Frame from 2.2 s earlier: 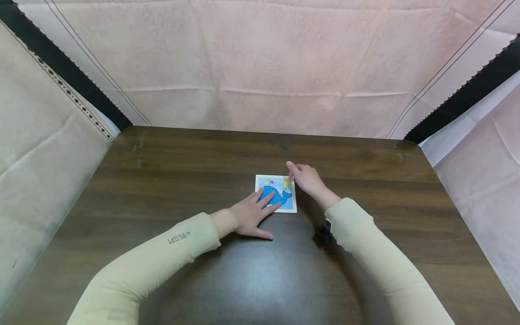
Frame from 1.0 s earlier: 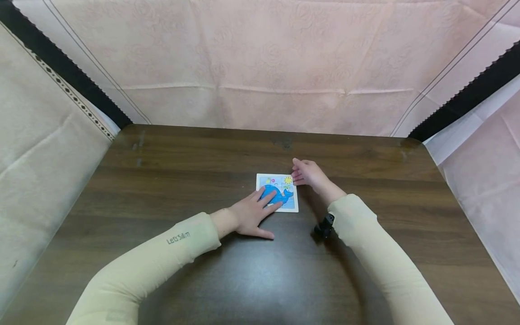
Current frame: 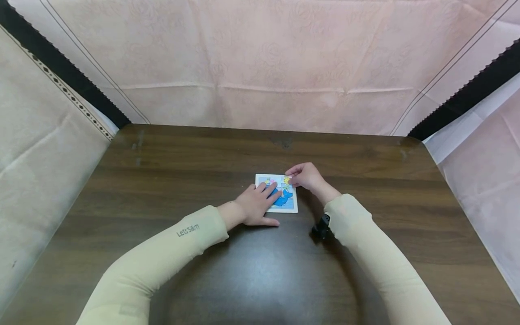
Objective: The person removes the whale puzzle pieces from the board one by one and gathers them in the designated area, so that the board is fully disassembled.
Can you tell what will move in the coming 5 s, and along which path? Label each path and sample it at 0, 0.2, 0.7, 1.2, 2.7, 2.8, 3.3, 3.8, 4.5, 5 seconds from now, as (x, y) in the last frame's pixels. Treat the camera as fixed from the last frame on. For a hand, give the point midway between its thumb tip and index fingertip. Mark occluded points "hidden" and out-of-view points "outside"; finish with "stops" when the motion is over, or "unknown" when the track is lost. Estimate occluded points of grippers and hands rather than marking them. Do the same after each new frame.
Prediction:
yellow sun puzzle piece: (288, 181) (288, 181) (287, 181) (287, 182) (287, 181) (287, 181) (285, 181) (288, 180) (325, 172) (346, 180)
right hand: (285, 178) (285, 179) (284, 180) (285, 181) (283, 180) (284, 180) (282, 180) (286, 179) (324, 168) (344, 176)

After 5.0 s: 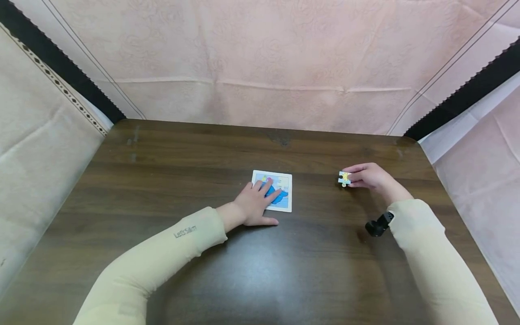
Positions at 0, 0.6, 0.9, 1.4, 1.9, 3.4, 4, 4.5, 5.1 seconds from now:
yellow sun puzzle piece: (344, 179) (357, 182) stops
light blue puzzle piece with pink spot: (272, 178) (272, 178) (272, 178) (272, 178) (272, 178) (272, 179) (279, 178) (300, 174) (327, 171)
right hand: (343, 174) (353, 179) (357, 180) (354, 174) (294, 168) (273, 177) (282, 174) (304, 171) (331, 168)

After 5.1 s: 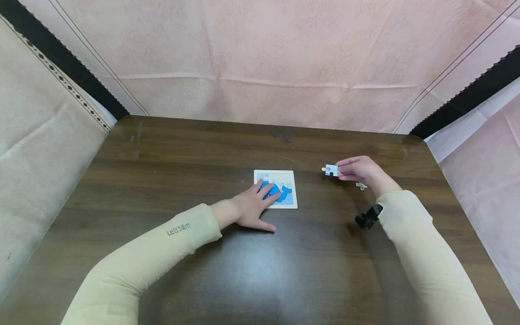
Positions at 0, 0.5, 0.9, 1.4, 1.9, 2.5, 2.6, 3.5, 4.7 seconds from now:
light blue puzzle piece with pink spot: (331, 170) (338, 177) (340, 180) stops
right hand: (335, 166) (340, 174) (343, 176) (343, 170) (309, 163) (270, 169) (268, 169) (267, 167) (266, 172)

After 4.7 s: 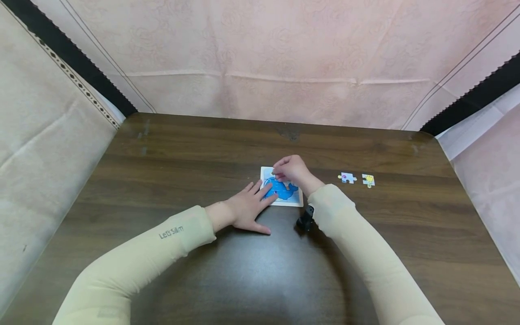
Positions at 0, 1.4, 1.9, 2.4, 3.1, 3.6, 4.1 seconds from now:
light blue corner puzzle piece: (269, 173) (310, 167) (324, 171) (325, 175) (324, 176) hidden hidden
right hand: (271, 169) (312, 163) (326, 167) (327, 171) (328, 168) (313, 172) (294, 177)

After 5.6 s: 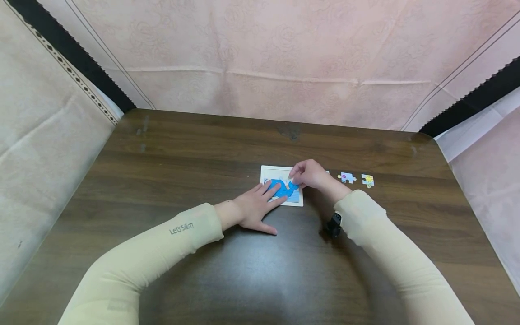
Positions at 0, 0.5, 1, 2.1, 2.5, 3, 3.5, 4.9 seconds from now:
whale tail puzzle piece: (292, 186) (293, 186) (291, 185) (324, 180) (343, 182) (358, 189) (362, 195) (367, 194)
right hand: (289, 179) (291, 181) (289, 178) (326, 176) (342, 180) (357, 185) (361, 190) (330, 171)

